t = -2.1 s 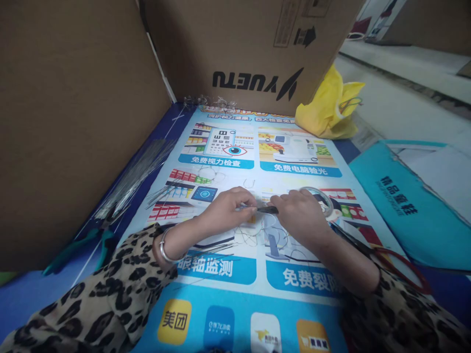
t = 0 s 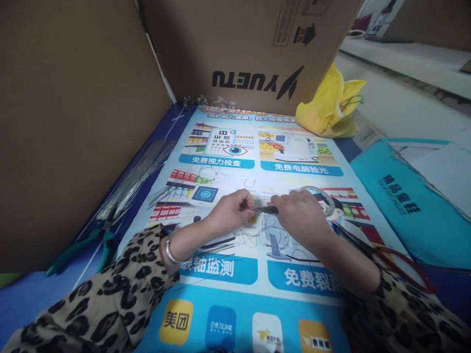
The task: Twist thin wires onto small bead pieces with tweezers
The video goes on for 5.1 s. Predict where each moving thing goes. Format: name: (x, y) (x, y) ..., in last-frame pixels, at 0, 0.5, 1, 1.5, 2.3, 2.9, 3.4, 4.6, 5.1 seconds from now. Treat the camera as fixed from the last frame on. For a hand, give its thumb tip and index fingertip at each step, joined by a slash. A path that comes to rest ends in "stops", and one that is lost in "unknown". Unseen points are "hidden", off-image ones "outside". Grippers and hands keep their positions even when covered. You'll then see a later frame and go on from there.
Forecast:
left hand: (252, 212)/(251, 210) (250, 212)/(251, 210) (250, 213)/(251, 210) (259, 211)/(258, 206) (263, 216)/(259, 208) (255, 216)/(255, 209) (255, 213)/(254, 207) stops

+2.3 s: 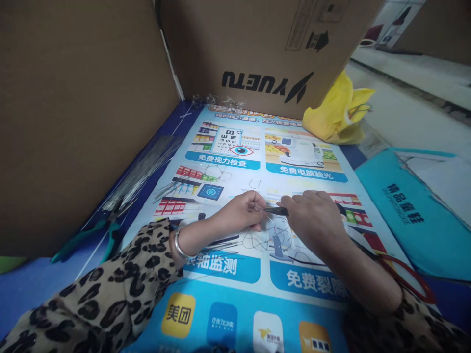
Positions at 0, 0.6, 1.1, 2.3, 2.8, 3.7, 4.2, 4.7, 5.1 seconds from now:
left hand: (269, 216)/(265, 208) (260, 216)/(261, 209) (260, 213)/(260, 207) (261, 210)/(258, 206) stops

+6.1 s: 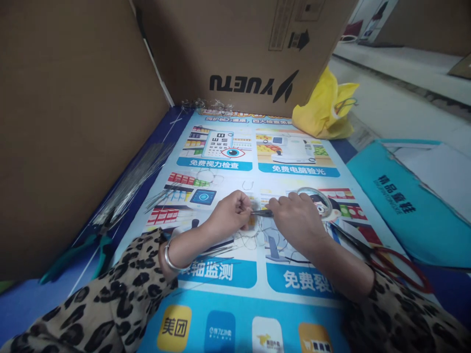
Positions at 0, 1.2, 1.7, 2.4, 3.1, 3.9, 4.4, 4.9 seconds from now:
thin wire piece with bead: (252, 211) (252, 209) (250, 202) (249, 205) (247, 204) (244, 202) hidden hidden
left hand: (253, 211)/(249, 208) (251, 211)/(248, 208) (243, 206)/(246, 206) (243, 207)/(246, 206) (243, 206)/(242, 205) (229, 204)/(240, 202) (219, 209)/(234, 215) (240, 235)/(248, 240)
right hand: (278, 207)/(277, 211) (279, 207)/(277, 211) (278, 207)/(271, 200) (268, 211)/(269, 214) (267, 210)/(272, 216) (268, 206)/(265, 207) stops

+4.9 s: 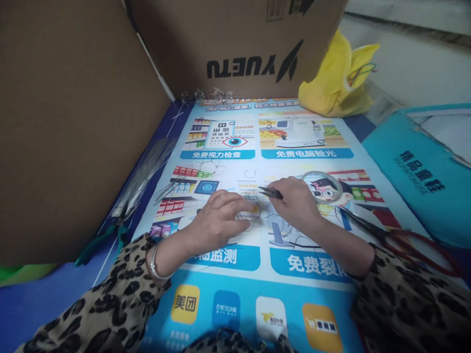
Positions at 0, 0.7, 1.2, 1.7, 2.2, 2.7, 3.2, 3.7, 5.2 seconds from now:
black pointed pliers: (274, 193) (275, 193) (280, 191) (313, 173) (338, 177) (248, 257) (273, 236) (273, 236) (269, 225)
thin wire piece with bead: hidden hidden hidden hidden hidden (244, 232) (243, 233) (248, 233) (255, 214)
left hand: (241, 222)/(249, 226) (209, 228)/(205, 227) (208, 231)/(208, 237) (216, 228)/(228, 225) unknown
right hand: (271, 194)/(268, 194) (271, 194)/(268, 194) (272, 190)/(271, 191) (289, 176)/(289, 181) (310, 183)/(313, 192) (255, 250)/(251, 251) (269, 246)/(280, 253) (264, 241)/(271, 246) (275, 222)/(266, 224)

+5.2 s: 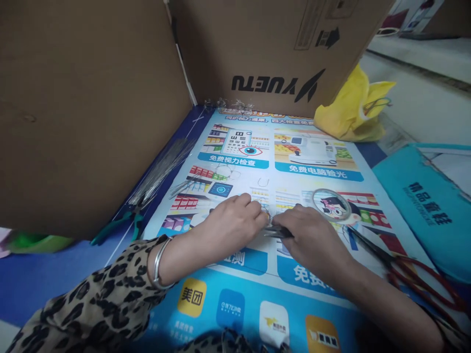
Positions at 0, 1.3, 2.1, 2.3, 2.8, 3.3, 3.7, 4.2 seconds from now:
black pointed pliers: (280, 232) (306, 198) (300, 198) (303, 198) (309, 197) (282, 210) stops
thin wire piece with bead: (268, 220) (274, 206) (275, 204) (275, 202) (270, 192) (266, 205) stops
left hand: (255, 220)/(254, 223) (277, 198)/(270, 200) (278, 198)/(282, 201) (270, 187)/(274, 195) (254, 173)/(254, 180) (267, 189)/(264, 198) stops
right hand: (286, 230)/(277, 231) (278, 205)/(281, 208) (273, 207)/(277, 211) (279, 202)/(280, 209) (294, 193)/(295, 199) (293, 199)/(296, 204) (291, 200)/(295, 206) (291, 202)/(294, 210)

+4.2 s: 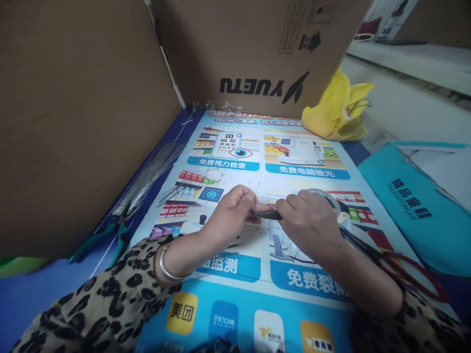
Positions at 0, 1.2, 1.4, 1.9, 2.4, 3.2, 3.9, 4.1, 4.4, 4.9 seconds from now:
black pointed pliers: (271, 215) (268, 221) (267, 222) (266, 223) (267, 221) (279, 212) (277, 212) (276, 213) (276, 207) (273, 208)
thin wire piece with bead: (255, 211) (254, 216) (254, 217) (255, 217) (260, 213) (263, 208) (261, 208) (263, 209) (258, 202) (253, 206)
left hand: (258, 193)/(255, 203) (258, 202)/(259, 213) (260, 204)/(260, 215) (259, 206)/(259, 217) (257, 206)/(256, 213) (253, 204)/(257, 207) (254, 207)/(255, 210) (255, 210)/(257, 212) (253, 203)/(254, 193) (244, 208)/(243, 208)
right hand: (281, 205)/(285, 213) (277, 208)/(278, 207) (276, 208)/(276, 207) (272, 210)/(276, 210) (279, 214)/(279, 220) (282, 211)/(286, 216) (282, 211)/(283, 215) (283, 214)/(282, 216) (287, 207)/(282, 206) (281, 203)/(282, 207)

